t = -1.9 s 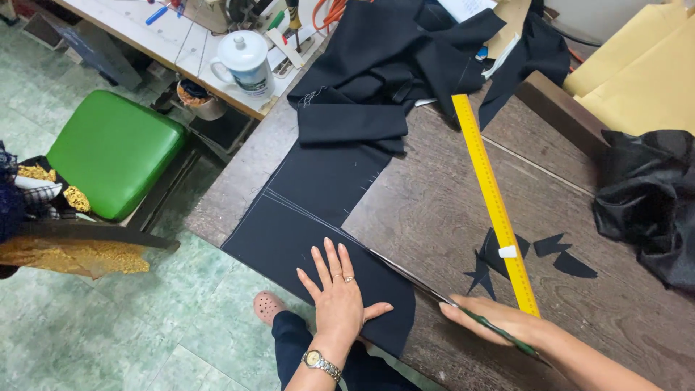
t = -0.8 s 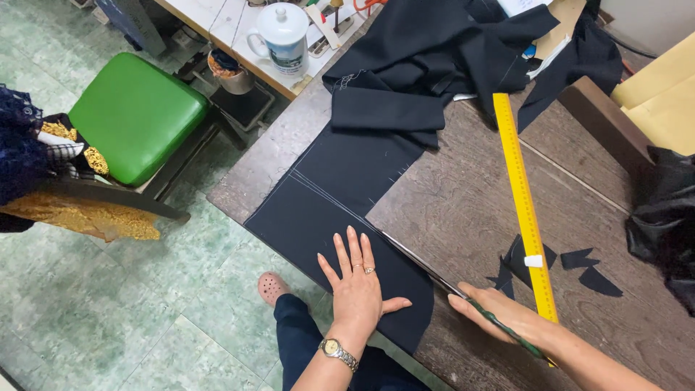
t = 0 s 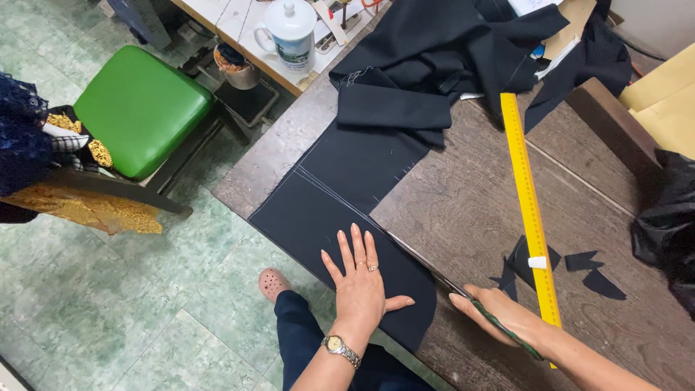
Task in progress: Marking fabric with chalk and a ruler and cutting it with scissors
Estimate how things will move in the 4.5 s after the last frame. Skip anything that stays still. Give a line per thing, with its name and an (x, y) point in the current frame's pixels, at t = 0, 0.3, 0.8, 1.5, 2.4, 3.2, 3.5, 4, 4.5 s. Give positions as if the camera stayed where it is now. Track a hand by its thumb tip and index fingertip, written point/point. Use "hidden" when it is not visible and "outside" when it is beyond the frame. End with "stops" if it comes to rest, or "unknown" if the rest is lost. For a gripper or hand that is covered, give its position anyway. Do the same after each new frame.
green-handled tailor's scissors: (466, 296) (467, 297) (455, 288) (456, 288) (445, 279) (454, 276) (444, 270) (428, 260) (432, 261)
left hand: (414, 303)/(367, 233) (413, 304)/(368, 233) (414, 303)/(366, 233) (414, 303)/(367, 233) (413, 303)/(366, 233) (387, 272)/(334, 206) (364, 261)/(309, 195) stops
right hand: (453, 299)/(474, 314) (454, 298)/(475, 313) (442, 293)/(463, 302) (443, 293)/(468, 305) (434, 284)/(455, 294) (443, 281)/(466, 293) (432, 275)/(457, 286) (416, 264)/(444, 279) (420, 265)/(450, 278)

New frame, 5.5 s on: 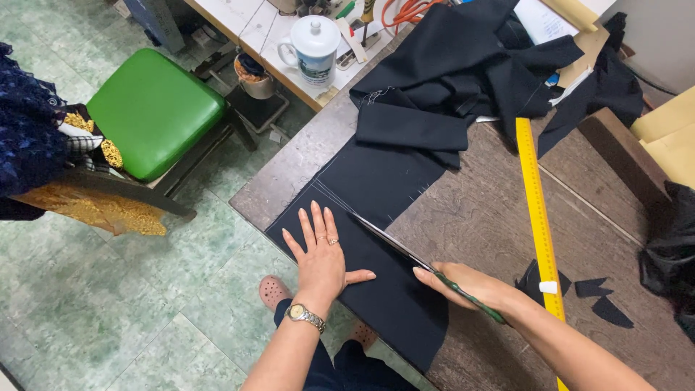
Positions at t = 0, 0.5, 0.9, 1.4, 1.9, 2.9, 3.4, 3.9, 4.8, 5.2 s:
green-handled tailor's scissors: (429, 268) (409, 257) (413, 256) (396, 243) (398, 246) (382, 245) (377, 241) (391, 241) (477, 310) (431, 313)
left hand: (374, 279)/(327, 211) (375, 281)/(327, 211) (376, 279)/(328, 210) (375, 279)/(327, 209) (373, 280)/(326, 210) (351, 248)/(310, 201) (351, 246)/(311, 201) (352, 245)/(313, 199) (386, 204)/(402, 184) (392, 198)/(408, 171)
right hand: (416, 269)/(440, 291) (396, 258)/(419, 280) (399, 256)/(422, 280) (382, 245)/(404, 269) (382, 246)/(406, 272) (368, 246)/(392, 271) (363, 239)/(388, 263) (382, 244)/(406, 263) (479, 354)/(466, 322) (431, 313)/(403, 338)

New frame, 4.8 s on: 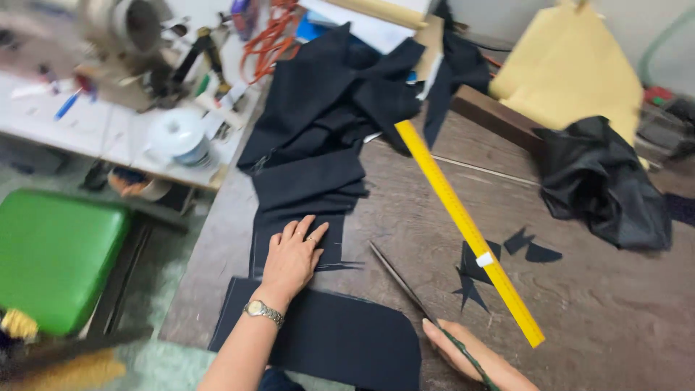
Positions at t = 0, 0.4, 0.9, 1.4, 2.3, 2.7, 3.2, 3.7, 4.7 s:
green-handled tailor's scissors: (431, 318) (394, 342) (356, 334) (449, 346) outside outside outside outside outside
large crumpled black fabric: (315, 136) (318, 132) (320, 130) (317, 134) (322, 125) (328, 129) stops
left hand: (320, 251)/(326, 225) (323, 242)/(326, 210) (320, 242)/(325, 210) (341, 251)/(351, 230) (253, 228)/(272, 217) (232, 254)/(243, 238) (209, 287)/(211, 288) (204, 307)/(202, 315) (207, 324)/(206, 329)
right hand: (447, 361)/(428, 332) (394, 343)/(380, 380) (350, 320)/(349, 359) (444, 337)/(432, 370) outside outside outside outside outside

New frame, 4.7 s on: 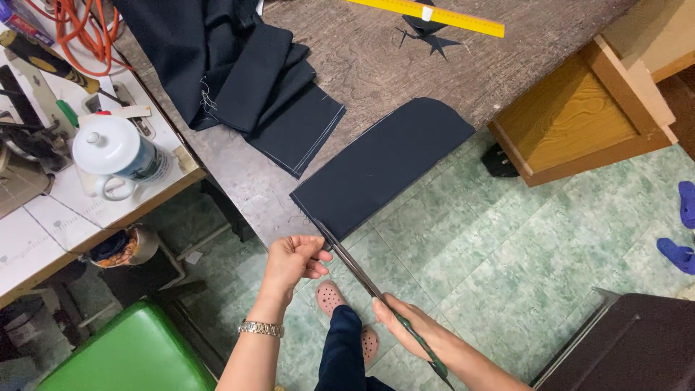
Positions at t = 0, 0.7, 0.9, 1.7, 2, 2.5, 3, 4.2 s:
green-handled tailor's scissors: (379, 296) (380, 304) (382, 305) (380, 305) (382, 304) (383, 303) (375, 290) (361, 273)
right hand: (373, 302)/(383, 324) (366, 307)/(388, 329) (368, 306)/(387, 329) (367, 304)/(385, 330) (367, 304)/(388, 329) (368, 304)/(389, 327) (360, 287)/(379, 308) (347, 264)/(373, 291)

